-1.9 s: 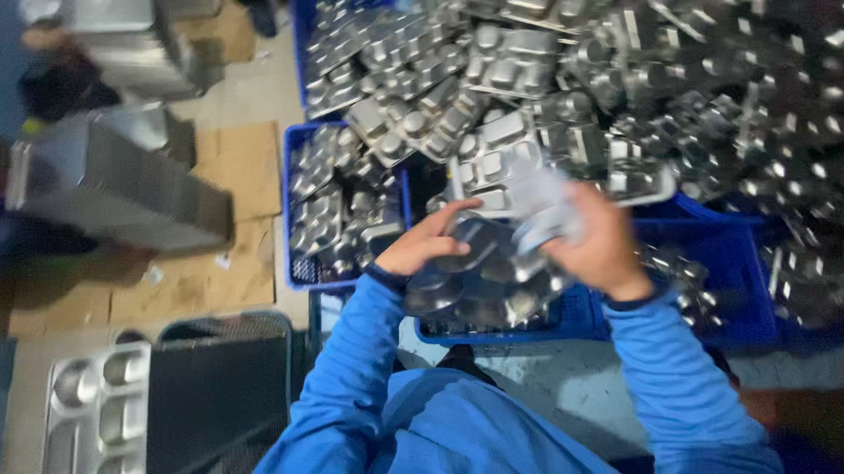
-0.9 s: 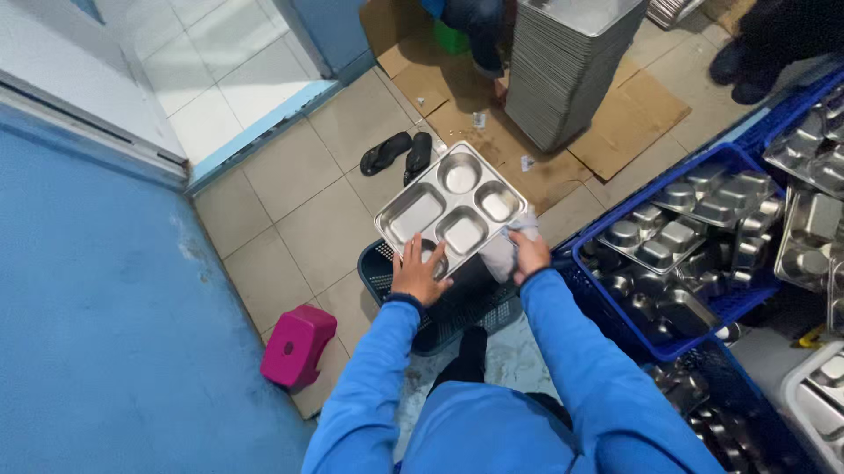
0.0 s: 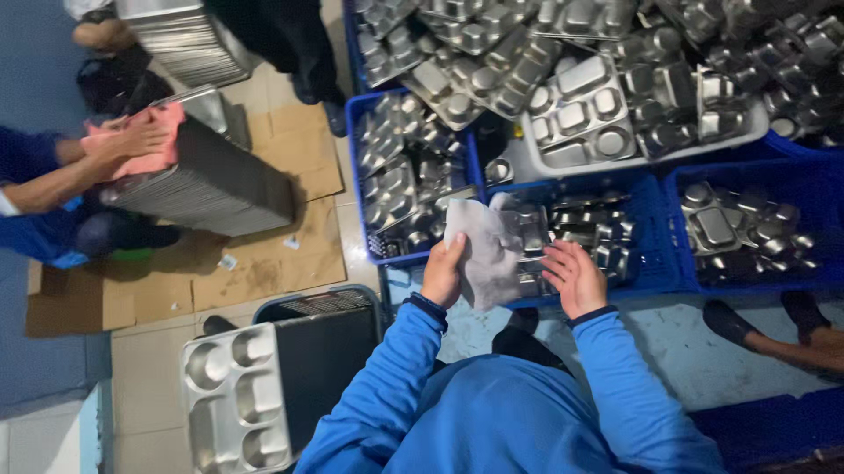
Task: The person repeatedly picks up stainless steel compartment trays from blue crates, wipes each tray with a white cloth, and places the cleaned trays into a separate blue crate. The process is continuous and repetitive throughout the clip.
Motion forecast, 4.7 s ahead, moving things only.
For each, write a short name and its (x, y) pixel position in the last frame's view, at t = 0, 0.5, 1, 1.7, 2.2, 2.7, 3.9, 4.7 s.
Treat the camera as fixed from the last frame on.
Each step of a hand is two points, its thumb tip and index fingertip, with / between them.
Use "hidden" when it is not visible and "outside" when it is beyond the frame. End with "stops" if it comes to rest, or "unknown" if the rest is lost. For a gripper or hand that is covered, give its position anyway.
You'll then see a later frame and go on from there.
white cloth: (485, 250) (609, 219) (660, 189) (665, 189) (646, 185) (681, 190) (572, 232) (660, 213)
steel compartment tray: (521, 237) (521, 237) (521, 237) (636, 128) (617, 193) (623, 200) (680, 101) (621, 105)
left hand: (460, 238)/(475, 236) (617, 210)/(621, 204) (602, 181)/(582, 173) (638, 169)/(630, 115) (641, 162)/(632, 150) (634, 187)/(634, 165) (623, 172)/(651, 82) (543, 161)/(591, 109)
right hand: (575, 245)/(556, 241) (615, 234)/(605, 225) (666, 195)/(659, 186) (662, 197)/(659, 195) (641, 193)/(641, 185) (661, 211)/(649, 197) (559, 243)/(604, 190) (653, 188)/(678, 158)

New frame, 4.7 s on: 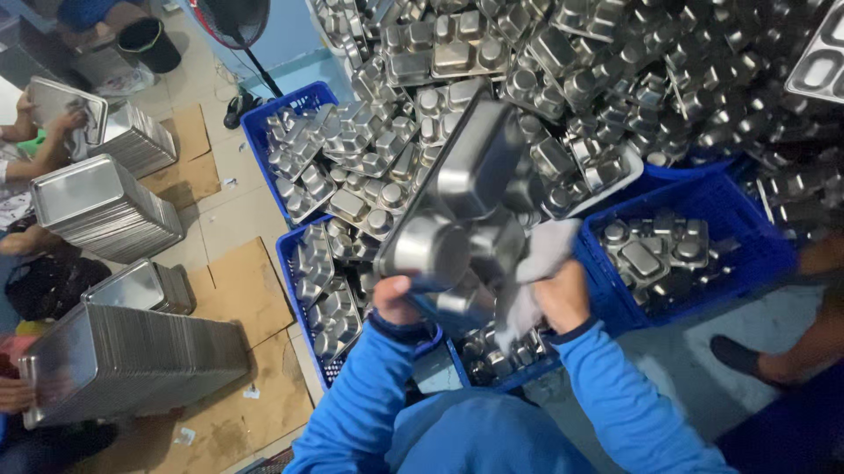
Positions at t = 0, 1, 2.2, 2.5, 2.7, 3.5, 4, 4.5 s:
white cloth: (537, 274) (575, 239) (596, 296) (568, 196) (539, 237) (479, 267) (480, 292) (561, 244)
steel compartment tray: (459, 211) (526, 237) (478, 239) (496, 261) (482, 275) (506, 278) (490, 251) (482, 228)
left hand: (402, 281)/(433, 224) (495, 361)/(521, 260) (413, 263)/(423, 245) (431, 283)/(437, 255) (424, 304)/(431, 255) (443, 263)/(453, 237) (446, 257)/(445, 227) (425, 256)/(431, 226)
right hand: (521, 256)/(528, 228) (555, 265)/(535, 232) (574, 257)/(595, 234) (531, 261)/(572, 186) (543, 269)/(542, 230) (478, 326)/(474, 269) (444, 360)/(467, 292) (545, 251)/(555, 225)

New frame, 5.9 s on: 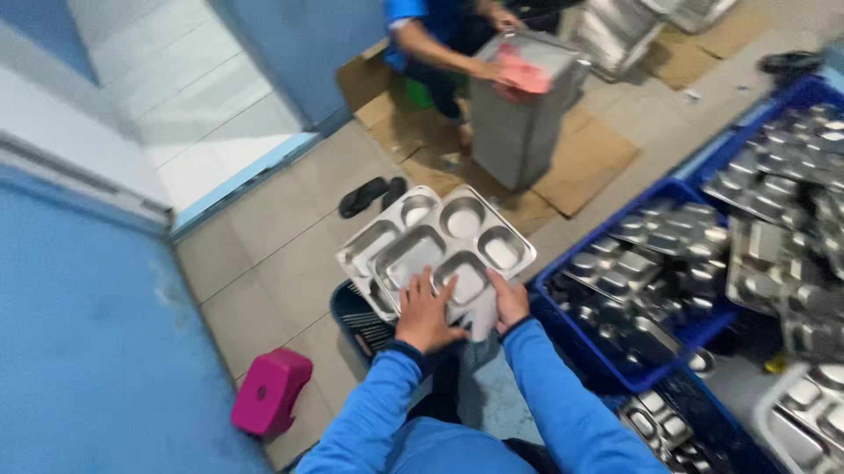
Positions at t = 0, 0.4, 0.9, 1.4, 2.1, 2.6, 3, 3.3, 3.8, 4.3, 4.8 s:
white cloth: (483, 313) (499, 313) (634, 425) outside outside outside outside outside outside outside outside
steel compartment tray: (452, 257) (408, 239) (430, 242) (430, 242) hidden hidden hidden hidden hidden hidden hidden
left hand: (465, 335)/(455, 273) (428, 308)/(422, 270) (636, 393)/(654, 386) outside outside/(830, 470) outside outside outside outside outside outside
right hand: (490, 270)/(485, 267) (524, 297)/(517, 293) (681, 446)/(658, 410) outside outside outside outside outside outside outside outside

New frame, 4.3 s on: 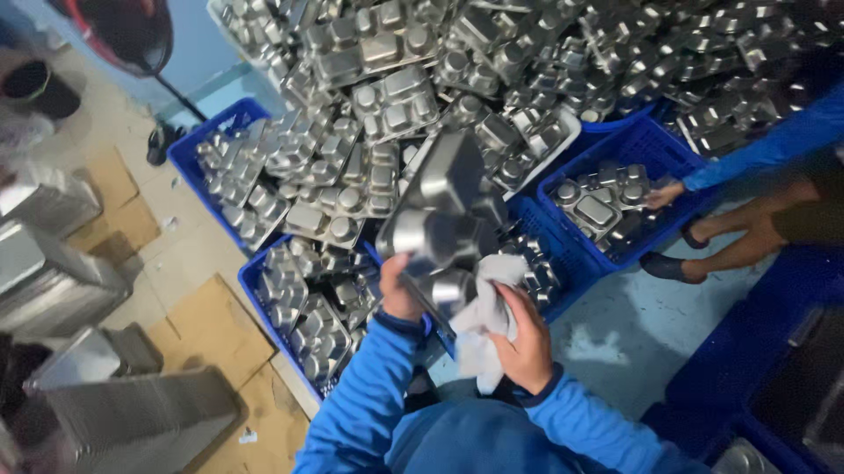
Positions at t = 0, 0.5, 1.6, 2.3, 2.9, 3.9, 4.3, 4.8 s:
white cloth: (485, 319) (516, 293) (555, 241) (551, 298) (540, 238) (538, 266) (537, 254) (453, 314)
steel compartment tray: (442, 230) (463, 251) (509, 246) (522, 227) (464, 246) (490, 294) (484, 256) (509, 261)
left hand: (401, 250)/(427, 228) (410, 299)/(435, 252) (483, 353)/(496, 254) (456, 325)/(425, 250) (389, 278)/(407, 256) (416, 320)/(433, 262) (401, 302)/(411, 249) (436, 276)/(449, 246)
right hand: (491, 323)/(498, 280) (507, 306)/(523, 253) (577, 258)/(567, 213) (558, 272)/(559, 264) (538, 262)/(538, 232) (528, 264)/(549, 225) (540, 259)/(544, 232) (454, 352)/(454, 302)

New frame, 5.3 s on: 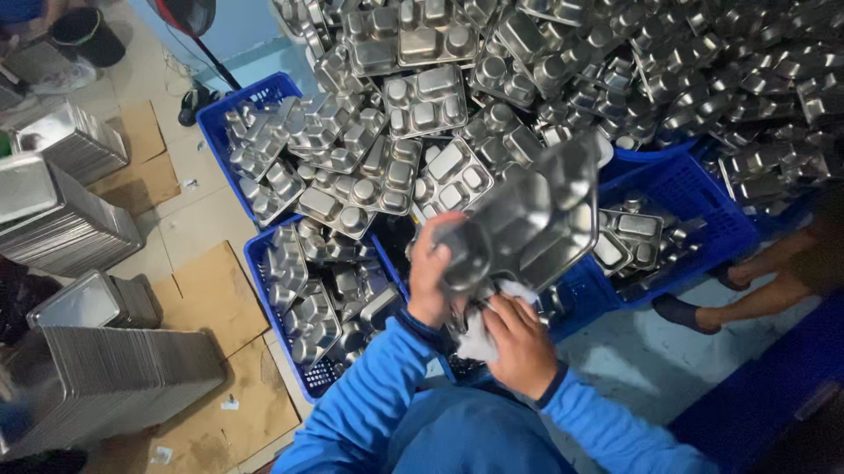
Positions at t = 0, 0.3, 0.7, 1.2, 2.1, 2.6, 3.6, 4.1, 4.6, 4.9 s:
white cloth: (491, 327) (545, 304) (542, 296) (595, 207) outside (341, 455) (506, 263) (580, 210) (577, 197) (593, 212)
steel compartment tray: (521, 237) (518, 212) (493, 243) (492, 299) outside outside outside stops
steel compartment tray: hidden hidden hidden hidden hidden hidden (561, 238) (561, 238) (545, 205) (578, 249)
left hand: (443, 254)/(459, 223) (411, 242)/(431, 205) (403, 246)/(420, 218) (365, 266)/(408, 252) outside outside (508, 294)/(511, 275) (545, 214)/(531, 200) (554, 149)/(539, 147) (570, 199)/(568, 181)
right hand: (486, 347)/(483, 312) (555, 291)/(555, 263) (555, 286)/(550, 261) (594, 217)/(588, 184) outside (353, 438)/(331, 439) (520, 275)/(510, 276) (592, 213)/(580, 207) (591, 198)/(580, 196) (601, 197)/(588, 195)

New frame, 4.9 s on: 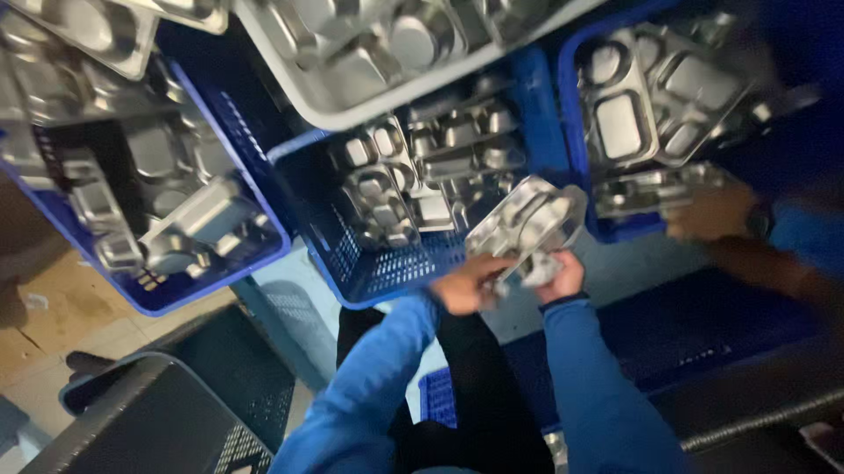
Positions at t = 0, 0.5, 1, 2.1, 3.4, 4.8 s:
white cloth: (541, 267) (364, 406) outside outside outside outside
steel compartment tray: (525, 229) (422, 210) (338, 322) (310, 273) (372, 255) (329, 240)
left hand: (501, 288)/(507, 239) (368, 378)/(365, 318) outside outside outside outside
right hand: (558, 246)/(541, 232) outside/(336, 429) outside outside outside outside

